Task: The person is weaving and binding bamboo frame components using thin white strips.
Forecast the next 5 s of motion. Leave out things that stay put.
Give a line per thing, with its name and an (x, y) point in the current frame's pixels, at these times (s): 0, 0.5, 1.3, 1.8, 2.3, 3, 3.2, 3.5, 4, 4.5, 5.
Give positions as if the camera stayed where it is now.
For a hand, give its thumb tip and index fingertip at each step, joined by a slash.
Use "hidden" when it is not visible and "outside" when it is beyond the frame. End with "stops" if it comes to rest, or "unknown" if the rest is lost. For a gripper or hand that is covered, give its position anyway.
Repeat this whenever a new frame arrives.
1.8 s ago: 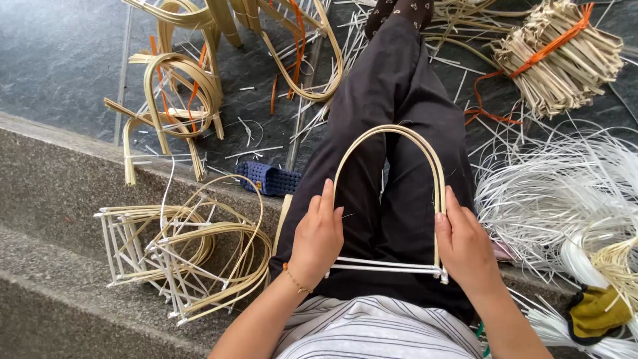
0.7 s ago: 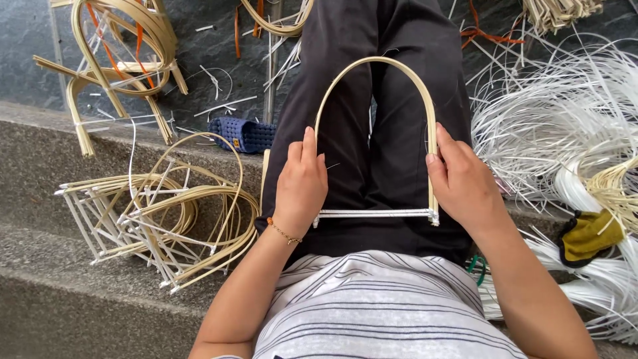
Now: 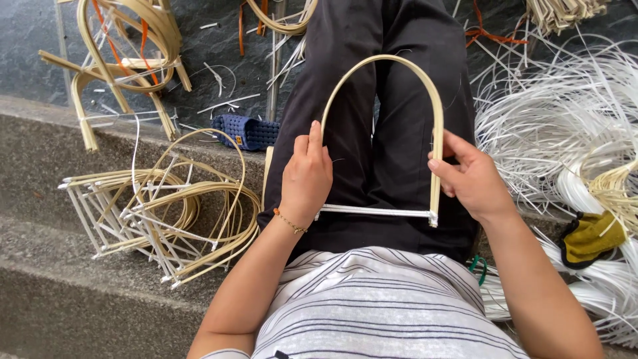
U-shaped bamboo frame with white crossbars: (384, 58) (380, 53) (393, 15) (383, 95) (376, 116) (383, 112) (384, 110) (394, 81) (385, 95) (321, 101) (362, 95)
mustard-yellow cloth with black trim: (592, 239) (592, 239) (592, 239) (592, 239) (592, 239) (592, 239) (592, 239) (592, 239) (592, 239) (561, 249) (457, 269)
left hand: (326, 149)/(316, 124) (326, 148)/(316, 121) (327, 121)/(331, 112) (329, 117)/(329, 99) (337, 127)/(326, 96) (366, 128)/(365, 94) (360, 124)/(366, 97) (346, 87)/(356, 60) (341, 102)/(347, 78) (269, 104)/(267, 88) (323, 93)/(327, 70)
right hand: (431, 163)/(434, 131) (433, 166)/(432, 135) (445, 148)/(448, 113) (426, 126)/(432, 111) (417, 137)/(431, 109) (412, 114)/(417, 113) (405, 117)/(413, 111) (487, 111)/(498, 102) (492, 172)/(481, 172) (506, 264)/(504, 263) (525, 217)/(526, 217)

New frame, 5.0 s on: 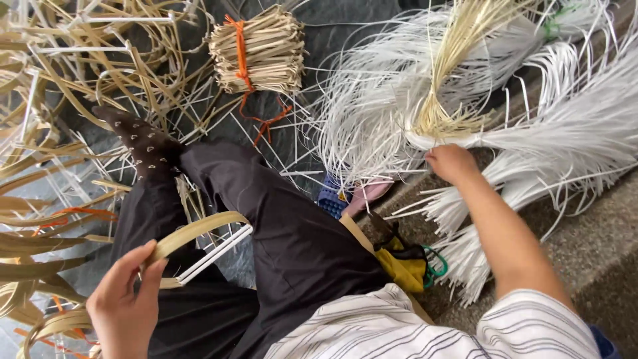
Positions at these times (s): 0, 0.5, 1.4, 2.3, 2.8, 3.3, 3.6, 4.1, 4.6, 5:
U-shaped bamboo frame with white crossbars: (194, 230) (203, 234) (213, 242) (196, 229) (193, 229) (195, 224) (194, 233) (184, 243) (228, 225) (220, 238)
thin white binding strip: hidden hidden hidden (195, 196) (183, 209) (219, 157) (255, 243) (246, 248) (174, 201) (211, 243)
left hand: (160, 261)/(148, 246) (169, 271)/(161, 258) (201, 263)/(189, 250) (191, 246)/(180, 230) (190, 247)/(178, 236) (189, 244)/(178, 234) (191, 249)/(180, 234) (192, 253)/(178, 234) (211, 254)/(197, 235) (204, 251)/(216, 246)
right hand: (427, 160)/(430, 158) (435, 128)/(438, 133) (332, 133)/(333, 122) (232, 142)/(224, 134) (265, 126)/(257, 125) (218, 198)/(215, 180) (211, 244)/(205, 256) (197, 262)/(189, 264) (219, 217)/(233, 213) (230, 237)/(238, 234)

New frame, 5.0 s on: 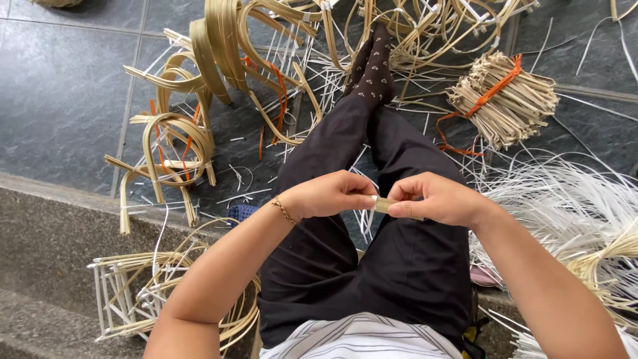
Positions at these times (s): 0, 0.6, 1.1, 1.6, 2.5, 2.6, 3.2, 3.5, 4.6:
thin white binding strip: (374, 201) (372, 204) (378, 255) (377, 183) (401, 281) (403, 277) (387, 200) (420, 152) (432, 133)
left hand: (374, 205)/(375, 207) (377, 196)/(379, 199) (376, 208)/(379, 194) (377, 219)/(388, 201) (376, 212)/(382, 194) (376, 211)/(383, 194) (377, 216)/(388, 196) stops
right hand: (393, 212)/(391, 214) (385, 218)/(375, 217) (390, 209)/(391, 209) (392, 171)/(391, 175) (387, 241)/(390, 237) (387, 242)/(390, 239) (396, 170)/(395, 176) (447, 163)/(447, 163) (473, 141)/(467, 146)

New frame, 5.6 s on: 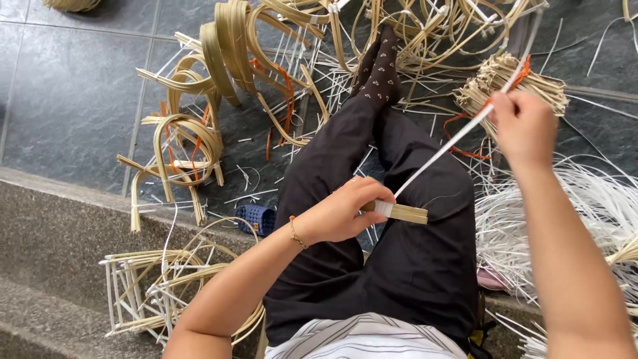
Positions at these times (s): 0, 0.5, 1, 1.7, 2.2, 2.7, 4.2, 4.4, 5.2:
U-shaped bamboo frame with white crossbars: (395, 210) (394, 205) (394, 201) (386, 198) (394, 204) (395, 203) (410, 204) (408, 203) (384, 197)
thin white binding strip: (454, 141) (397, 262) (326, 177) (357, 231) (454, 239) (464, 196) (516, 147) (510, 168) (448, 123)
left hand: (382, 220)/(393, 202) (386, 213)/(391, 199) (378, 211)/(379, 185) (375, 205)/(381, 190) (375, 212)/(387, 198) (384, 214)/(398, 183) (409, 215)/(403, 197) (404, 213)/(400, 194) (403, 213)/(389, 185)
right hand: (488, 102)/(481, 110) (386, 242)/(382, 237) (357, 161)/(362, 169) (375, 219)/(363, 218) (416, 189)/(414, 189) (410, 179)/(405, 187) outside outside (400, 184)/(398, 175)

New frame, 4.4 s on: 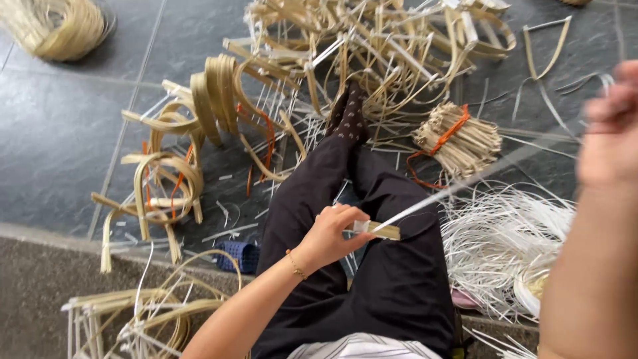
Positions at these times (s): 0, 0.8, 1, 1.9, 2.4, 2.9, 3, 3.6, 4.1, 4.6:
U-shaped bamboo frame with white crossbars: (373, 229) (351, 224) (350, 224) (354, 225) (362, 236) (390, 210) (397, 190) (382, 243) (329, 168) (367, 220)
thin white binding strip: (449, 191) (397, 159) (382, 170) (344, 154) (351, 302) (329, 242) (458, 194) (459, 260) (400, 169) (328, 175)
left hand: (370, 238)/(366, 221) (370, 239)/(355, 214) (368, 236)/(354, 212) (362, 224)/(347, 204) (355, 226)/(357, 215) (379, 202)/(372, 191) (405, 241)/(384, 205) (363, 252)/(369, 235) (308, 169)/(313, 162) (329, 219)/(334, 215)
right hand: outside/(631, 86) (364, 212)/(362, 204) (363, 216)/(359, 207) (360, 245)/(357, 239) (380, 257)/(376, 249) (412, 203)/(399, 207) (430, 197)/(415, 195) (421, 274)/(403, 280) (447, 206)/(451, 189) (334, 217)/(326, 204)

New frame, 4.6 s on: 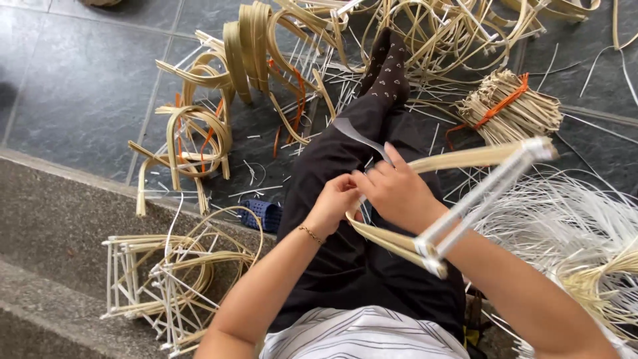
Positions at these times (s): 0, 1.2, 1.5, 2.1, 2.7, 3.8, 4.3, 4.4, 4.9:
U-shaped bamboo frame with white crossbars: (404, 194) (393, 191) (393, 192) (391, 202) (415, 176) (408, 191) (404, 199) stops
thin white binding strip: (367, 142) (381, 211) (376, 211) (373, 202) (429, 200) (404, 197) (424, 138) (424, 151) (423, 200)
left hand: (362, 188)/(367, 185) (369, 203)/(373, 201) (372, 203)/(375, 203) (374, 209)/(376, 210) (382, 216)/(387, 212) (383, 203)/(386, 201) (387, 208)/(391, 206) stops
right hand: (369, 186)/(362, 172) (380, 221)/(381, 212) (386, 220)/(378, 211) (400, 213)/(396, 197) (460, 195)/(458, 197) (395, 214)/(397, 206) (398, 227)/(406, 221) (408, 216)/(423, 208) (450, 186)/(444, 193)

